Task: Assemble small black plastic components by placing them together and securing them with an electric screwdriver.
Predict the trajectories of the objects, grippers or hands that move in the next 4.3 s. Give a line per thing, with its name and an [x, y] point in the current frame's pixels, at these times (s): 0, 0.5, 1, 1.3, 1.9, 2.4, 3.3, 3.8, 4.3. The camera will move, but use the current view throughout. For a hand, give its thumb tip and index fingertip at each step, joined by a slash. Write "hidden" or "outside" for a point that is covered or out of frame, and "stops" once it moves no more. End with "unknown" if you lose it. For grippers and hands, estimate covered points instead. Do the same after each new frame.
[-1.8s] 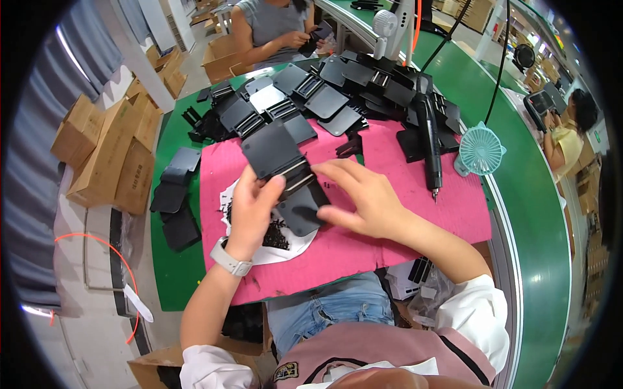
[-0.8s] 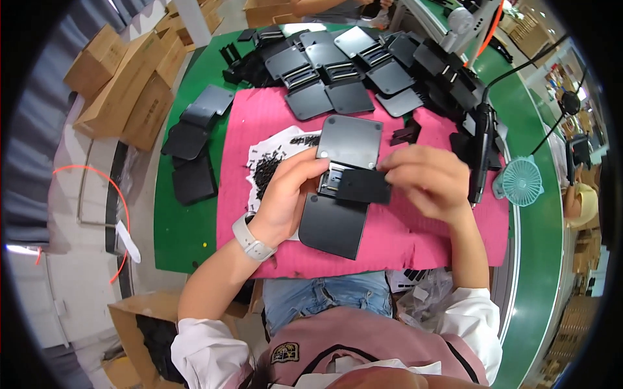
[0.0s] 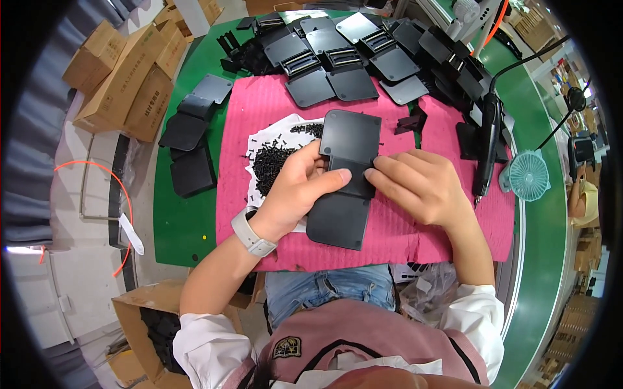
black hinged plastic stand: [346, 179] [368, 192] [361, 191] stops
small black cover plate: [351, 179] [372, 188] stops
black electric screwdriver: [488, 146] [487, 147] [484, 142] [491, 132] [523, 193] [507, 196] [512, 179] [508, 170] [499, 188]
left hand: [349, 175]/[354, 149] [364, 186]/[361, 160] [305, 156]/[300, 153] [303, 145]/[301, 142] [366, 192]/[370, 190] [365, 201]/[370, 193] [354, 183]/[353, 177] stops
right hand: [392, 186]/[384, 170] [478, 118]/[493, 109] [477, 120]/[495, 130] [481, 107]/[482, 115] [577, 202]/[546, 109] [555, 250]/[550, 168] [508, 196]/[471, 123] [472, 193]/[450, 139] [456, 218]/[442, 162]

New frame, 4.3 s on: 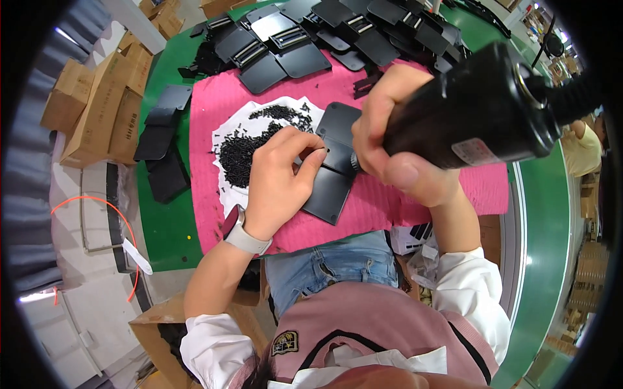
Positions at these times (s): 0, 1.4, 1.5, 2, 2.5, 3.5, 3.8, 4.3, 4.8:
black hinged plastic stand: [334, 163] [334, 163] [334, 163] [334, 163] [331, 163] [333, 171] [334, 170] [333, 163] [353, 155]
black electric screwdriver: [458, 117] [458, 110] [456, 109] [450, 110] [451, 75] [378, 54] [378, 53] [421, 75] [425, 105]
small black screw: [326, 150] [318, 152] [321, 154] [320, 162] hidden hidden hidden hidden hidden
left hand: [320, 152]/[318, 148] [307, 148]/[318, 151] [313, 157]/[319, 153] [315, 169]/[317, 159] [310, 143]/[299, 132] [314, 154]/[295, 154] [316, 152]/[297, 154] [316, 150]/[296, 150] [322, 169]/[299, 144]
right hand: [403, 157]/[387, 105] [550, 119]/[486, 39] [547, 117]/[486, 40] [530, 105]/[469, 40] [488, 57]/[406, 12] [293, 102]/[302, 69] [298, 98]/[303, 72] [385, 123]/[338, 52] [406, 87]/[420, 54]

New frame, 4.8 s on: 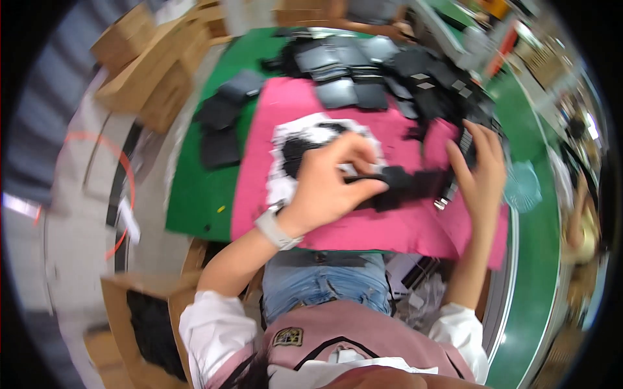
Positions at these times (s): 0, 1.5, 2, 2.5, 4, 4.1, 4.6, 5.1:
black electric screwdriver: [459, 165] [481, 172] stops
black hinged plastic stand: hidden [422, 77] [398, 91] [349, 111] [364, 133] [371, 140] [405, 195] [407, 193]
small black cover plate: hidden hidden hidden hidden [373, 138] [376, 146] [409, 194] [411, 191]
left hand: [379, 187]/[371, 160] [149, 301]/[154, 307] [304, 151]/[303, 122] [341, 103]/[339, 84] [369, 147]/[361, 111] [371, 154]/[368, 119] [335, 157]/[332, 142] [332, 140]/[330, 137]
right hand: [454, 146]/[471, 124] [419, 104]/[432, 79] [398, 127]/[418, 94] [442, 128]/[443, 108] [387, 149]/[403, 128] [384, 158]/[397, 127] [417, 200]/[423, 185] [482, 168]/[497, 171]

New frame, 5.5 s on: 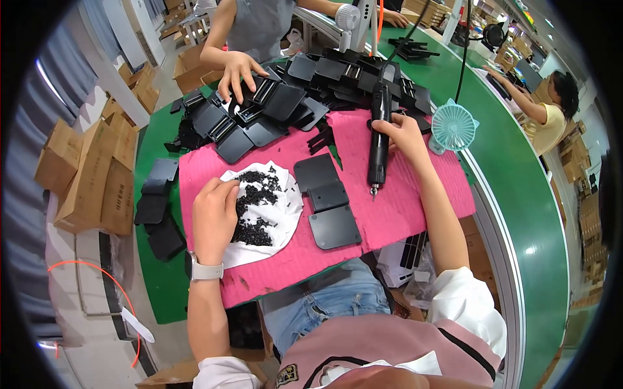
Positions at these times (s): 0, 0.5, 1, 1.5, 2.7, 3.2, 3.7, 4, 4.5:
black electric screwdriver: [380, 136] [375, 120] [352, 132] [340, 139] [378, 114] [376, 118] [380, 138] [374, 142] [367, 138]
small black screw: hidden hidden hidden hidden [322, 213] [322, 212] [307, 197] [310, 200] [301, 201]
left hand: [236, 189]/[235, 186] [232, 189]/[226, 188] [300, 218]/[300, 213] [297, 218]/[295, 212] [315, 218]/[317, 211] [317, 217]/[316, 211] [300, 206]/[305, 194] [300, 208]/[305, 195] [308, 208]/[299, 184]
right hand: [377, 123]/[384, 123] [379, 92]/[347, 91] [447, 121]/[359, 76] [435, 125]/[350, 93] [358, 127]/[344, 123] [339, 149]/[338, 135] [457, 124]/[399, 95] [453, 123]/[391, 95] [437, 112]/[378, 95]

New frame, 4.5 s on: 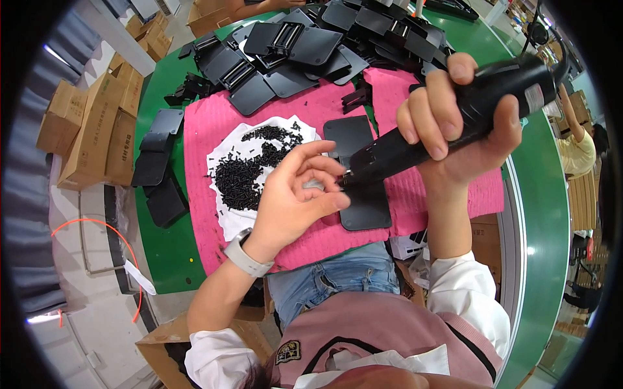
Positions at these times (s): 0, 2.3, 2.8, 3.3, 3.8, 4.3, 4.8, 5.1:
black electric screwdriver: [450, 122] [440, 109] stops
black hinged plastic stand: [292, 42] [292, 42] [298, 34] [287, 128] [273, 141] [277, 141] [292, 146] [290, 150]
small black cover plate: hidden hidden hidden hidden hidden hidden [321, 141] [301, 157]
left hand: [340, 181]/[331, 149] [167, 381]/[169, 378] [132, 302]/[127, 294] [279, 126]/[276, 106] [256, 136]/[261, 115] [262, 138]/[266, 120] [283, 151]/[288, 123] [284, 153]/[288, 125]
right hand: [529, 116]/[467, 68] [374, 71]/[377, 36] [313, 58]/[316, 21] [334, 160]/[336, 104] [382, 62]/[378, 57] [384, 64]/[380, 57] [350, 124]/[334, 114] [330, 142]/[318, 129]

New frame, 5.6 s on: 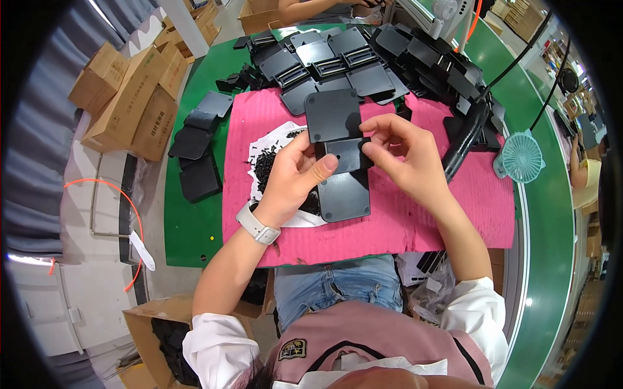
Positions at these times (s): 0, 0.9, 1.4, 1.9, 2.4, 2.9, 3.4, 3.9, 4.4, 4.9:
black electric screwdriver: [465, 141] [465, 141] [465, 141] [457, 136] [494, 117] [505, 132] [503, 127] [483, 114] [483, 124] [491, 129]
black hinged plastic stand: [339, 156] [381, 175] [400, 185] [402, 184] [402, 184] [402, 184] [402, 184] [403, 190] stops
small black cover plate: [348, 155] [384, 175] [403, 181] [409, 180] [409, 180] [409, 180] [409, 180] [406, 188] stops
left hand: [335, 156]/[337, 133] [324, 167]/[316, 140] [282, 158]/[275, 157] [290, 141]/[289, 146] [395, 181]/[390, 187] [388, 173]/[391, 173] [383, 168]/[370, 159] [388, 179]/[377, 164] stops
right hand: [369, 149]/[365, 133] [400, 166]/[395, 143] [417, 172]/[421, 172] [455, 120]/[465, 124] [519, 92]/[466, 59] [524, 118]/[500, 129] [486, 122]/[476, 73] [411, 136]/[421, 89] [416, 149]/[415, 99] [431, 152]/[434, 105]

